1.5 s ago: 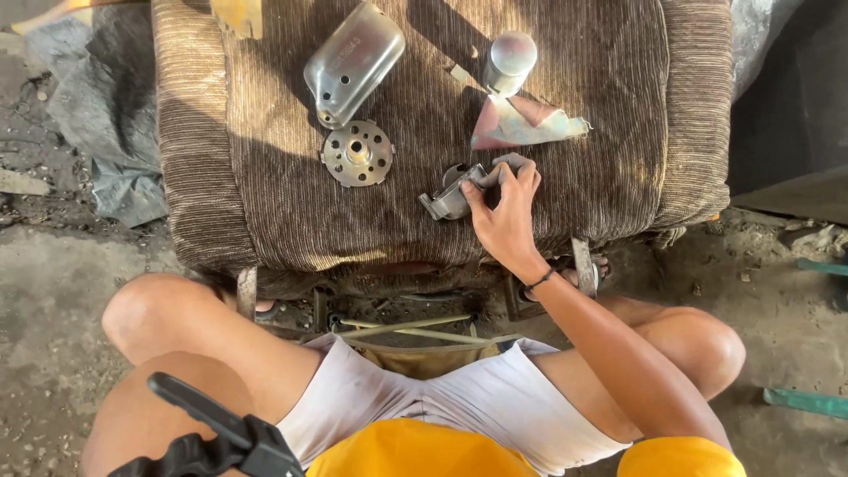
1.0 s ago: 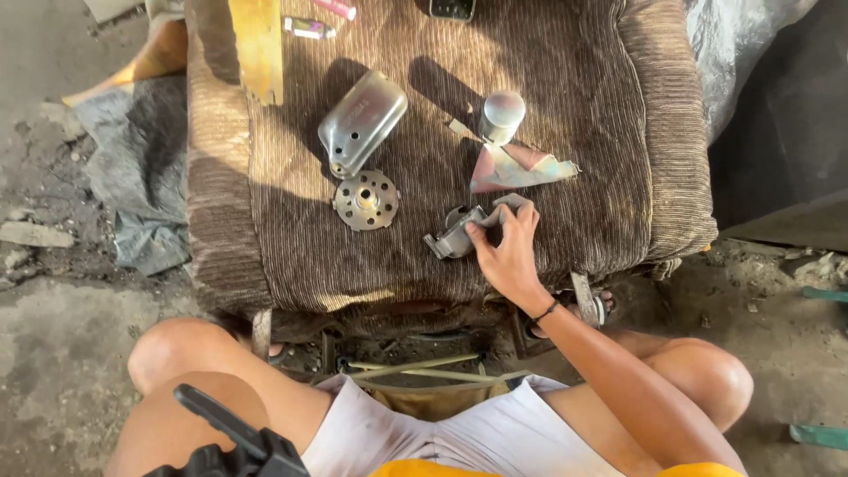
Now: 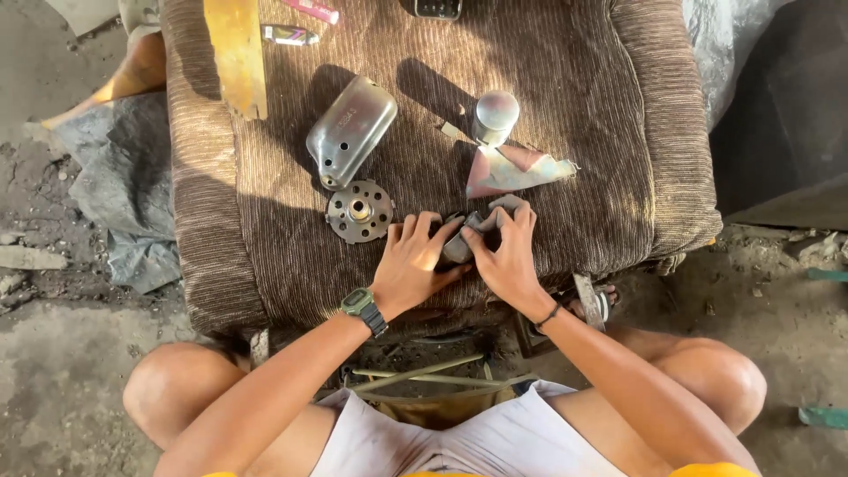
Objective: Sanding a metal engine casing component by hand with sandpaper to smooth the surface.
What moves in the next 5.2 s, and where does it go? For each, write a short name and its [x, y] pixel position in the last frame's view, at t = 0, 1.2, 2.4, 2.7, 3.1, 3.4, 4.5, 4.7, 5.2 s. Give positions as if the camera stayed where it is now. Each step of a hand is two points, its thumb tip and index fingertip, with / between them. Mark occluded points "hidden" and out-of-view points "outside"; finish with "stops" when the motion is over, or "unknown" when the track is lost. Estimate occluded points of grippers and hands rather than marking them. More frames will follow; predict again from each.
small domed metal cover with bracket: [456, 242] [459, 233] [460, 234] [463, 234] [463, 232] [464, 231] [431, 190] [426, 178] [420, 176]
oblong metal engine casing: [352, 130] [352, 130] [352, 130] [352, 130] [352, 130] [352, 130] [352, 130] [352, 130] [361, 114]
small folded gray sandpaper: [501, 209] [503, 200] [495, 205] [493, 213] [492, 218] [496, 217] [516, 208] [517, 205] [523, 200]
left hand: [460, 268]/[456, 218] [457, 265]/[462, 213] [455, 266]/[460, 214] [453, 267]/[459, 215] [452, 268]/[458, 216] [453, 267]/[459, 216] [446, 217]/[426, 172] [442, 202]/[416, 159] [390, 122]/[340, 73]
right hand: [460, 232]/[481, 240] [462, 227]/[480, 235] [455, 229]/[476, 235] [452, 235]/[472, 241] [448, 238]/[469, 245] [451, 241]/[472, 246] [495, 205]/[502, 205] [500, 200]/[497, 200] [512, 205]/[510, 199]

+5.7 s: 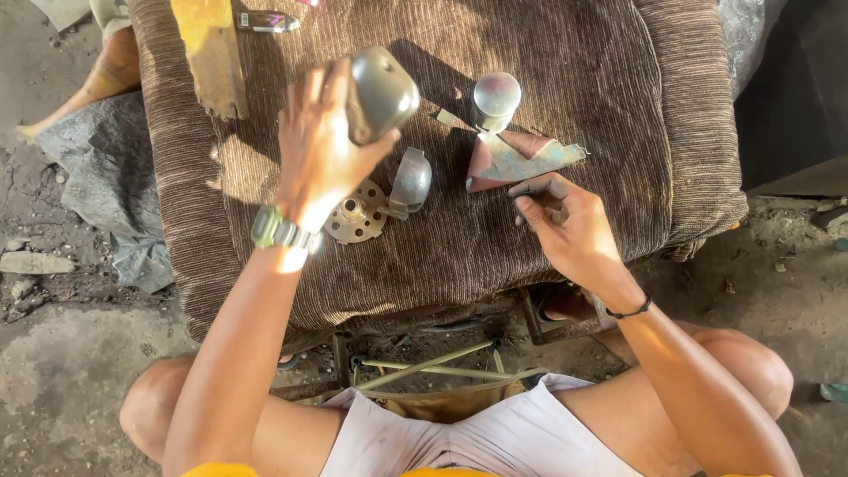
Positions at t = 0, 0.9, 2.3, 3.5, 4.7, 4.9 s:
oblong metal engine casing: [364, 103] [425, 265] stops
small folded gray sandpaper: [535, 197] [520, 223] [480, 255] [482, 259] [487, 250] [483, 258]
left hand: [396, 135]/[350, 62] [443, 298]/[445, 236] [439, 301]/[435, 229] [443, 302]/[434, 234] stops
right hand: [520, 209]/[517, 197] [513, 219]/[496, 217] [461, 257]/[474, 259] [462, 266]/[478, 269] [467, 258]/[481, 261] [465, 265]/[480, 268]

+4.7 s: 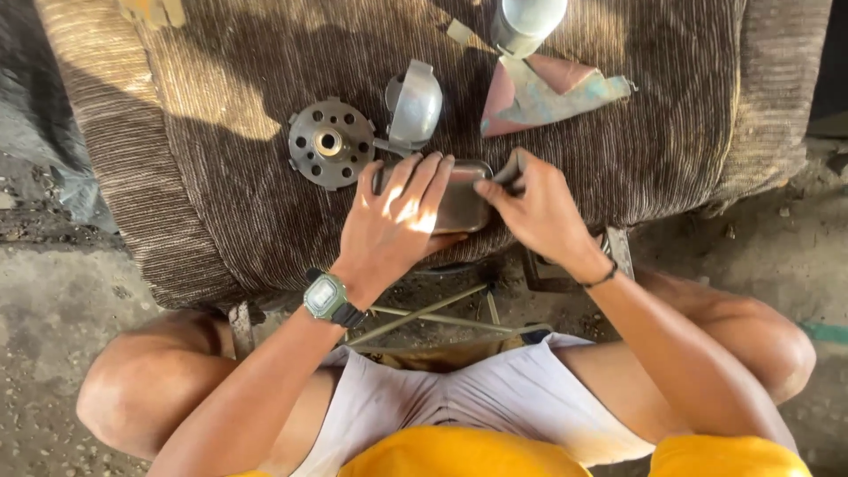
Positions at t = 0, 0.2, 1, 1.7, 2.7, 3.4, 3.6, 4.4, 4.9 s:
left hand: [450, 236]/[447, 161] [451, 240]/[449, 160] [445, 242]/[448, 159] [441, 227]/[449, 159] [428, 213]/[447, 167] [434, 222]/[447, 163] [433, 223]/[449, 165] [431, 226]/[449, 162] [418, 210]/[447, 161]
right hand: [483, 185]/[499, 188] [481, 194]/[498, 197] [480, 195]/[497, 200] [474, 184]/[494, 190] [466, 187]/[488, 184] [469, 196]/[490, 184] [467, 192]/[490, 178] [472, 182]/[496, 171] [469, 176]/[498, 166]

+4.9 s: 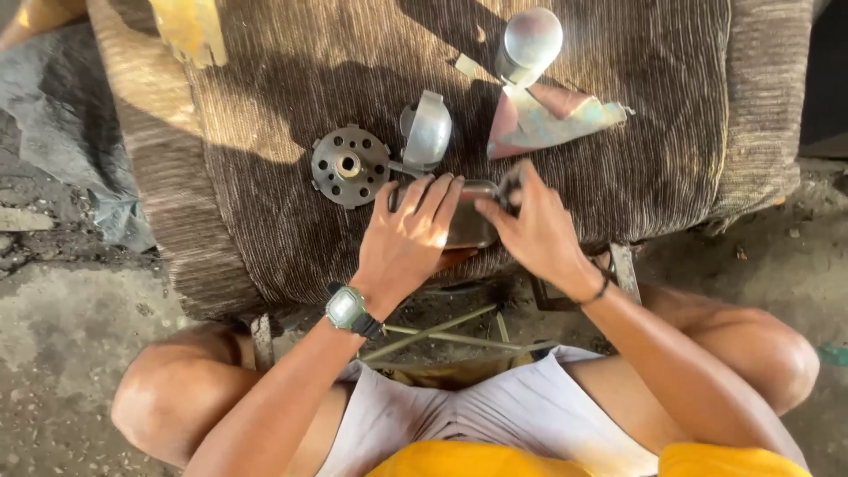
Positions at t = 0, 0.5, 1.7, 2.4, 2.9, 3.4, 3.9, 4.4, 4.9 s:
small folded gray sandpaper: [510, 186] [509, 166] [516, 196] [515, 185] [508, 193] [508, 199] [512, 199] [511, 194] [513, 192]
left hand: [427, 223]/[455, 177] [430, 223]/[456, 175] [446, 248]/[458, 180] [449, 243]/[456, 181] [442, 235]/[458, 180] [434, 228]/[459, 179] [429, 222]/[461, 181] [442, 222]/[461, 179] [453, 247]/[460, 182]
right hand: [476, 191]/[502, 183] [478, 199]/[501, 193] [479, 204]/[505, 202] [479, 201]/[503, 200] [476, 202]/[500, 204] [475, 207]/[500, 209] [472, 208]/[499, 205] [478, 208]/[504, 206] [479, 209]/[504, 209]

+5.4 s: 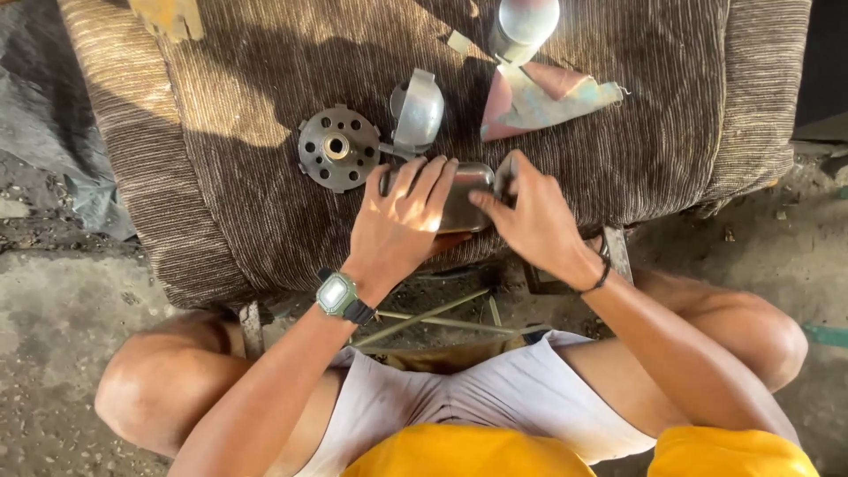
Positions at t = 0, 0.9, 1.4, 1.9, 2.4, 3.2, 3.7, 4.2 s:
left hand: [438, 223]/[450, 168] [437, 226]/[452, 166] [447, 229]/[450, 166] [469, 231]/[449, 156] [457, 238]/[448, 157] [449, 247]/[425, 178] [443, 244]/[432, 193] [411, 235]/[425, 173]
right hand: [470, 196]/[499, 195] [469, 192]/[499, 190] [467, 189]/[496, 182] [471, 193]/[483, 181] [450, 256]/[462, 193] [448, 265]/[457, 196] [447, 269]/[457, 192] [438, 248]/[446, 178]

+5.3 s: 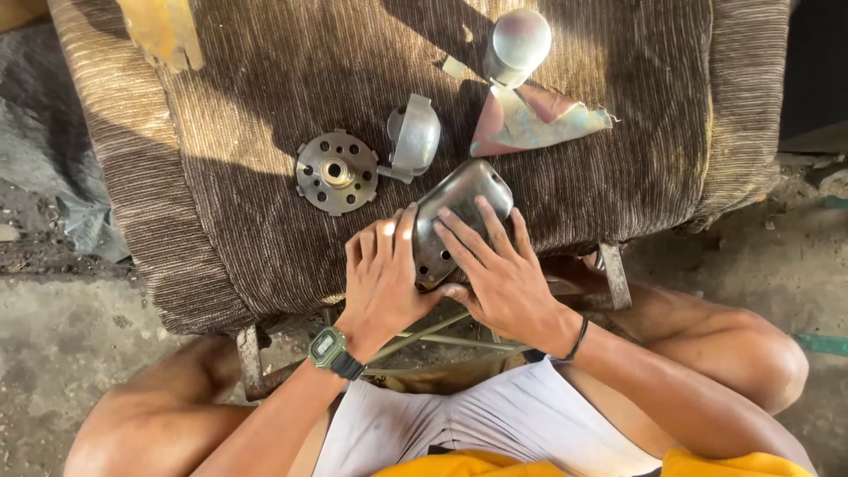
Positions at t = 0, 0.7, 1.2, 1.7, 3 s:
right hand: [448, 287]/[444, 214] [465, 277]/[464, 207] [467, 282]/[464, 216] [462, 286]/[460, 219] [477, 277]/[477, 211]

